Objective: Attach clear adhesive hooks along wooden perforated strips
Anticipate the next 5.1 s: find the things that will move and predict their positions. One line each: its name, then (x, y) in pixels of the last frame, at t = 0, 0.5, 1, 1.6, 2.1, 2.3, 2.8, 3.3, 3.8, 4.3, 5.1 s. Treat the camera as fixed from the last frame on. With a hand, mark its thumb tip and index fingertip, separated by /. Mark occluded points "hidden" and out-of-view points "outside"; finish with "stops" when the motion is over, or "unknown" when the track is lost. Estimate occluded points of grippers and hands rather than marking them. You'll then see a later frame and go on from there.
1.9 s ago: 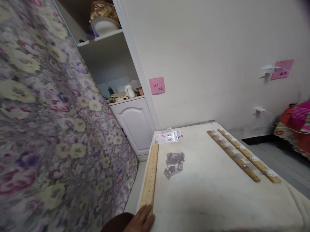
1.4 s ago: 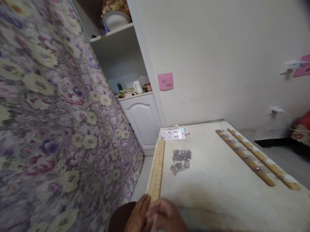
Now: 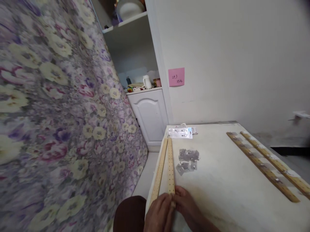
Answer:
light wooden perforated strip: (171, 169) (186, 198) (216, 200) (219, 195) (217, 194) (216, 193) (216, 193) (217, 194) stops
clear adhesive hook: (180, 169) (180, 169) (180, 169) (180, 169) (180, 169) (180, 169) (180, 169) (178, 169) (175, 186) (172, 189) (177, 196)
left hand: (170, 211)/(172, 198) (156, 182)/(158, 176) (179, 189)/(179, 187) (180, 194)/(178, 191) (174, 193)/(173, 182) (175, 194)/(172, 182) (173, 195)/(172, 186) (173, 198)/(175, 191) (171, 187)/(173, 185) (170, 192)/(172, 190) (176, 195)/(178, 211)

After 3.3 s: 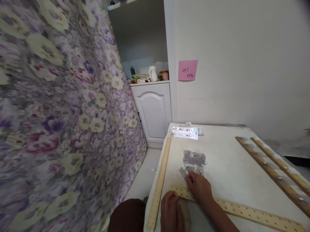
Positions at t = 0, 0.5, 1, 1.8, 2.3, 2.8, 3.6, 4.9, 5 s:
light wooden perforated strip: (230, 208) (235, 210) (235, 210) (235, 210) (235, 210) (190, 197) stops
clear adhesive hook: (184, 172) (182, 194) (178, 197) (184, 206) (173, 191) stops
left hand: (177, 206)/(180, 198) (178, 195)/(178, 191) (176, 201)/(175, 196) (182, 205)/(183, 223) (174, 205)/(175, 204) (172, 198)/(170, 192) (173, 195)/(174, 194) stops
right hand: (189, 177)/(190, 181) (187, 195)/(187, 201) (186, 207)/(184, 214) (187, 204)/(185, 203) (178, 184)/(176, 185) (178, 182)/(176, 183) (177, 183)/(176, 184) (176, 188)/(175, 183) (177, 188)/(175, 183)

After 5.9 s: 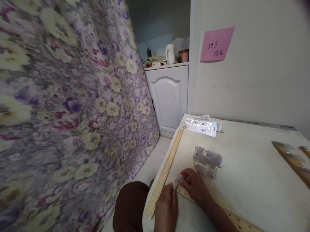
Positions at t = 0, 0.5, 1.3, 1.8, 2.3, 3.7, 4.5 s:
light wooden perforated strip: (229, 215) (231, 217) (228, 216) (229, 216) (218, 211) (217, 213) (210, 209)
clear adhesive hook: hidden (199, 168) (199, 168) (199, 168) (200, 169) (187, 188) (189, 190)
left hand: (175, 190)/(177, 187) (174, 191)/(176, 187) (175, 190)/(178, 190) (175, 191)/(177, 190) (174, 191)/(174, 185) (188, 193)/(181, 185) (187, 211)/(190, 215)
right hand: (182, 181)/(181, 175) (185, 179)/(183, 177) (182, 186)/(181, 178) (183, 186)/(182, 177) (209, 173)/(203, 167) (195, 184)/(194, 185) (192, 185)/(188, 182)

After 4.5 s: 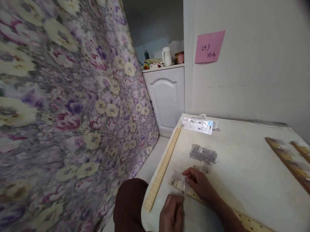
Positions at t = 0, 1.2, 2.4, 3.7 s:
left hand: (182, 203)/(185, 207) (181, 212)/(188, 195) stops
right hand: (188, 180)/(184, 177) (192, 182)/(188, 179) (192, 181)/(187, 179) (190, 186)/(187, 178)

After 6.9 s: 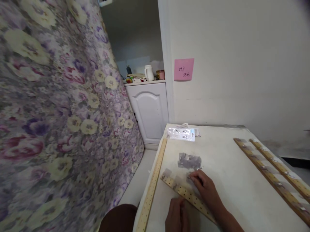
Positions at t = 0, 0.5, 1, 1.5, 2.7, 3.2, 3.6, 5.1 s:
clear adhesive hook: (190, 177) (190, 180) (192, 182) (189, 192) stops
left hand: (183, 207)/(186, 202) (189, 182)/(191, 180) (193, 185)/(189, 181) (185, 204)/(184, 199) (185, 223)/(189, 202) stops
right hand: (192, 176)/(191, 179) (195, 180)/(193, 182) (195, 178)/(192, 177) (192, 186)/(187, 184) stops

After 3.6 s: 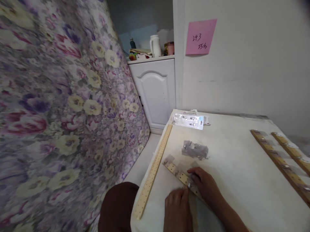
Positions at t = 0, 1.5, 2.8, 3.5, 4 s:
light wooden perforated strip: (200, 195) (199, 195) (198, 195) (198, 194) (210, 202)
right hand: (193, 176)/(188, 173) (194, 175)/(189, 173) (192, 180)/(189, 173) (192, 179)/(190, 173) (212, 197)/(211, 194)

